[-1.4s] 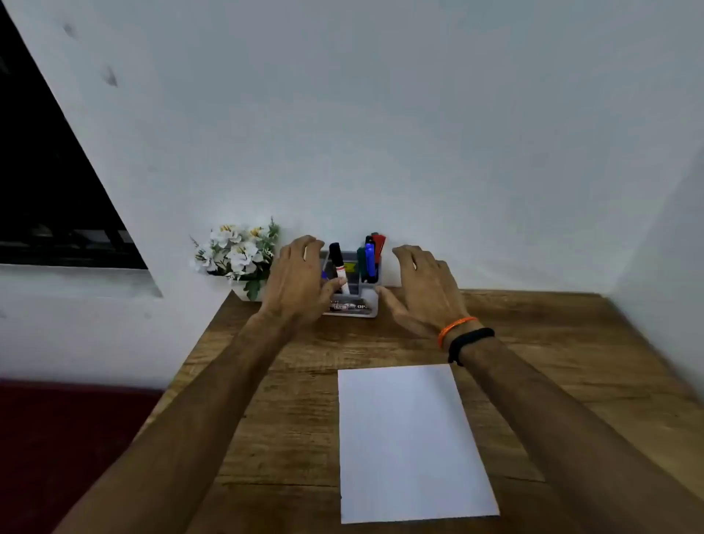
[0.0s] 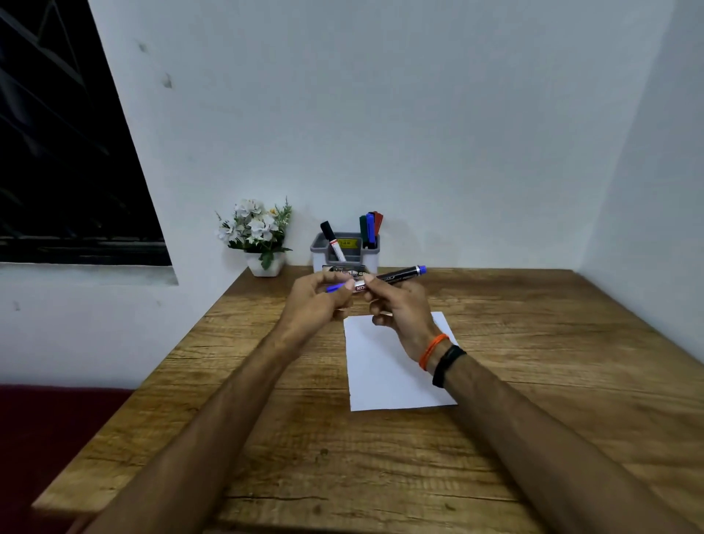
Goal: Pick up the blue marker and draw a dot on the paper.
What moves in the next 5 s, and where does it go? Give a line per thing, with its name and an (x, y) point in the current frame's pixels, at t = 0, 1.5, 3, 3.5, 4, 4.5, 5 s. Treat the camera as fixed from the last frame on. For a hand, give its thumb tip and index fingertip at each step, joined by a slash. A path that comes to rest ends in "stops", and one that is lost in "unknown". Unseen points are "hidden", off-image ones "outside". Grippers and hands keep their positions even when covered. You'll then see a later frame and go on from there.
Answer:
blue marker with black and silver barrel: (387, 277) (419, 292) (375, 343) (365, 362) stops
blue marker cap: (336, 287) hidden (313, 336) stops
white sheet of paper: (400, 361) (406, 362) (409, 388) (403, 380) stops
left hand: (352, 283)/(352, 281) (375, 347)/(369, 322) (338, 365)/(351, 351) (335, 367)/(353, 349) (335, 371)/(354, 347) stops
right hand: (366, 275)/(360, 290) (400, 283)/(391, 288) (355, 337)/(332, 347) (338, 368)/(325, 374) (333, 379)/(328, 380) stops

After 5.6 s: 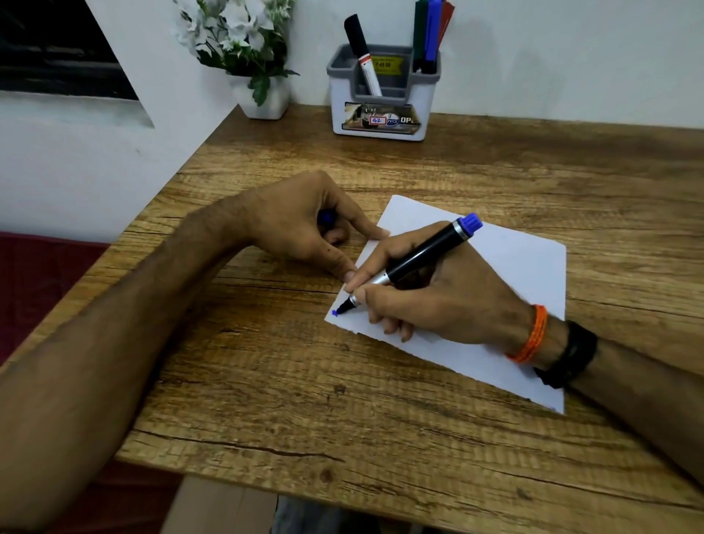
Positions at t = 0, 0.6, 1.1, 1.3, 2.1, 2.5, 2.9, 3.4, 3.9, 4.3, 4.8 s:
blue marker with black and silver barrel: (410, 265) (439, 221) (473, 183) (469, 180) (421, 186) (419, 195) (422, 157) (404, 149) (406, 35) (371, 6) (359, 54)
blue marker cap: (327, 219) (325, 219) (351, 184) (359, 180) (356, 178) (356, 155) (357, 131) (417, 70) outside outside (355, 23)
left hand: (359, 273)/(388, 236) (373, 276)/(394, 240) (358, 197)/(367, 188) (364, 194)/(374, 172) (364, 132)/(375, 171) (369, 138)/(370, 177) (387, 132)/(374, 114) (413, 102)/(371, 37) (364, 170)/(342, 146) stops
right hand: (359, 288)/(352, 289) (387, 230)/(371, 233) (442, 168)/(429, 178) (445, 166)/(432, 174) (422, 176)/(412, 175) (416, 185)/(411, 190) (438, 161)/(431, 151) (387, 172)/(435, 9) (390, 59)/outside (360, 31)/outside (379, 43)/outside

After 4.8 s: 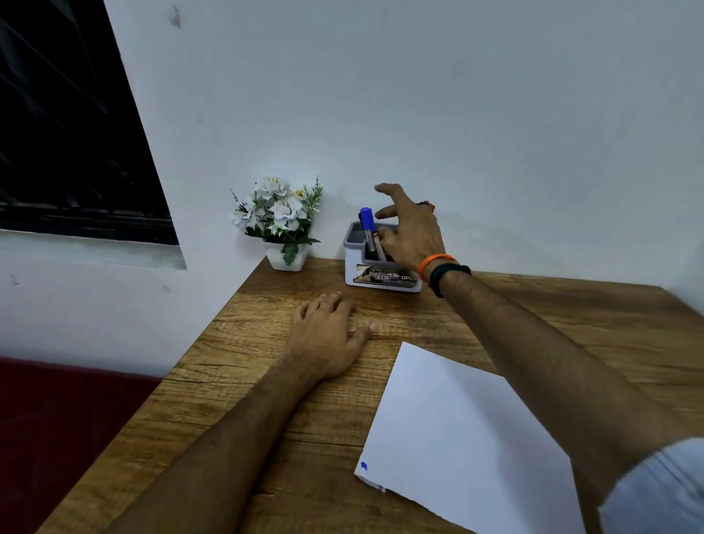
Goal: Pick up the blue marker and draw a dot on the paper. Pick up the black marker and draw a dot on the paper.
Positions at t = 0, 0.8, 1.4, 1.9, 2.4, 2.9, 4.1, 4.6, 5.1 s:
black whiteboard marker with white barrel: (380, 249) (377, 238) (411, 223) (451, 380) (434, 319) (447, 329) (461, 345) (430, 404) (429, 416)
black marker cap: hidden hidden (417, 174) (413, 323) (385, 304) (386, 331) (349, 337) (354, 352) (352, 354)
left hand: (373, 321)/(354, 299) (373, 321)/(354, 299) (374, 322)/(355, 301) (411, 337)/(425, 296) (385, 306)/(384, 295) (424, 339)/(418, 339) (403, 375)/(404, 333) (391, 396)/(416, 360) (383, 422)/(408, 362)
right hand: (384, 231)/(379, 189) (380, 215)/(366, 210) (409, 177)/(417, 165) (419, 329)/(410, 312) (434, 326)/(431, 312) (417, 314)/(422, 330) (432, 325)/(412, 333) (384, 420)/(377, 412) (386, 434)/(377, 430)

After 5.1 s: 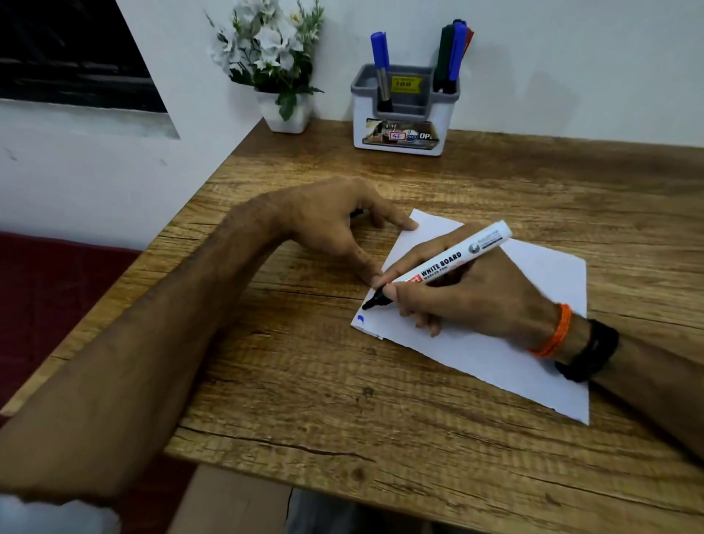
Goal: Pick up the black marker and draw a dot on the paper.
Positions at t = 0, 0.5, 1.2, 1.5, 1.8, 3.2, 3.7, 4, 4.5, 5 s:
black whiteboard marker with white barrel: (438, 265) (437, 265) (438, 266) (438, 266) (438, 265) (501, 176) (474, 182) (469, 171) (459, 179) (458, 174)
black marker cap: (356, 212) (356, 213) (357, 213) (357, 214) (356, 214) (381, 171) (411, 177) (412, 164) (408, 168) (405, 163)
left hand: (387, 278)/(420, 223) (388, 275)/(420, 224) (389, 277)/(421, 224) (388, 278)/(420, 224) (388, 277)/(420, 224) (390, 188)/(409, 177) (406, 184)/(419, 171) (401, 161)/(410, 161) (403, 134)/(414, 167) (401, 129)/(415, 164)
right hand: (388, 286)/(379, 282) (386, 286)/(379, 283) (387, 288)/(380, 284) (388, 289)/(381, 286) (389, 287)/(382, 284) (487, 168)/(447, 169) (463, 175)/(455, 177) (484, 156)/(454, 163) (459, 171)/(452, 181) (456, 169)/(448, 178)

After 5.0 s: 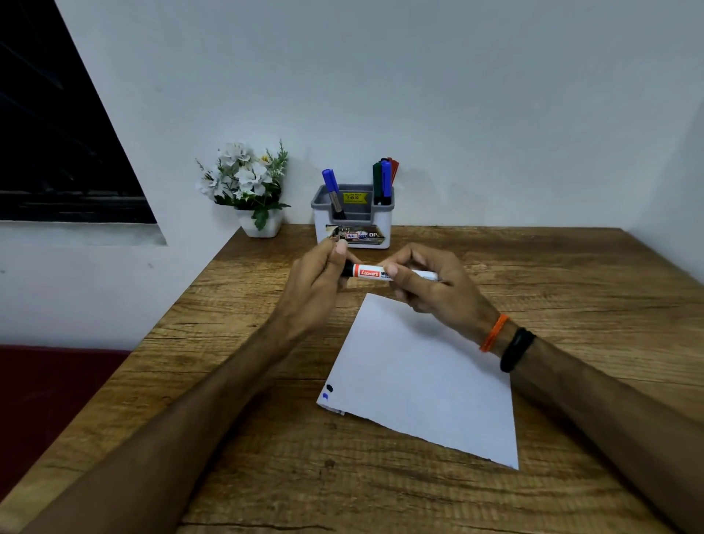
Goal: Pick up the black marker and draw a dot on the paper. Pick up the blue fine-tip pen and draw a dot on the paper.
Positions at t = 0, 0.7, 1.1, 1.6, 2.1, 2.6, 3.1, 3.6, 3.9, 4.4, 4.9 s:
black whiteboard marker with white barrel: (387, 273) (368, 272) (367, 210) (351, 175) (341, 197) stops
black marker cap: (347, 269) (362, 230) (369, 170) (353, 145) (336, 182) stops
blue fine-tip pen with black barrel: (386, 185) (386, 185) (386, 185) (386, 185) (386, 185) (386, 185) (387, 180) (383, 183) (383, 182) (374, 187) (376, 282)
slim blue pen cap: (386, 177) (386, 177) (386, 177) (386, 177) (386, 177) (386, 177) (387, 173) (383, 173) (383, 174) (356, 168) (355, 277)
left hand: (343, 242)/(358, 265) (371, 246)/(338, 212) (355, 277)/(331, 251) (349, 278)/(333, 258) (350, 279)/(333, 259) (349, 279)/(334, 260) (351, 276)/(338, 260) (351, 276)/(336, 261) (350, 276)/(337, 261) (350, 271)/(336, 254) (347, 267)/(350, 264)
right hand: (388, 267)/(384, 274) (355, 294)/(360, 197) (351, 231)/(370, 143) (344, 193)/(353, 125) (357, 201)/(345, 153) (376, 200)/(385, 184) (383, 182)/(395, 165) (381, 174)/(396, 166) (377, 184)/(389, 183) (367, 179)/(364, 181) (378, 293)/(382, 281)

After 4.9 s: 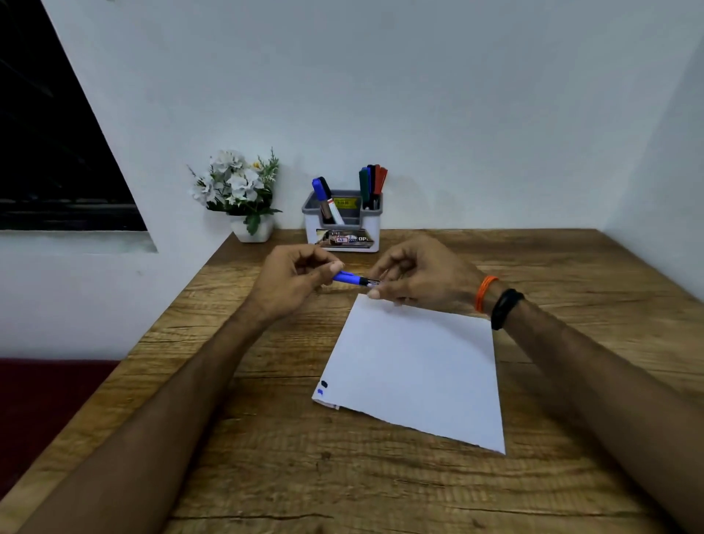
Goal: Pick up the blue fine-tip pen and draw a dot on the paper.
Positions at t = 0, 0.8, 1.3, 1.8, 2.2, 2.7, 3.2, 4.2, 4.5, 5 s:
blue fine-tip pen with black barrel: (367, 282) (392, 265) (391, 276) (393, 276) (392, 285) (384, 323) (381, 329) stops
slim blue pen cap: (347, 277) (343, 287) (344, 296) (341, 298) (318, 296) (323, 305) stops
left hand: (339, 268)/(342, 264) (367, 284)/(364, 289) (368, 286)/(378, 298) (379, 293)/(384, 293) (360, 323)/(361, 296) (343, 331)/(366, 312) (337, 352)/(362, 310) stops
right hand: (369, 291)/(372, 280) (368, 271)/(371, 275) (357, 276)/(384, 284) (365, 275)/(380, 283) (368, 287)/(348, 293) (345, 345)/(334, 348) (341, 357)/(334, 358) stops

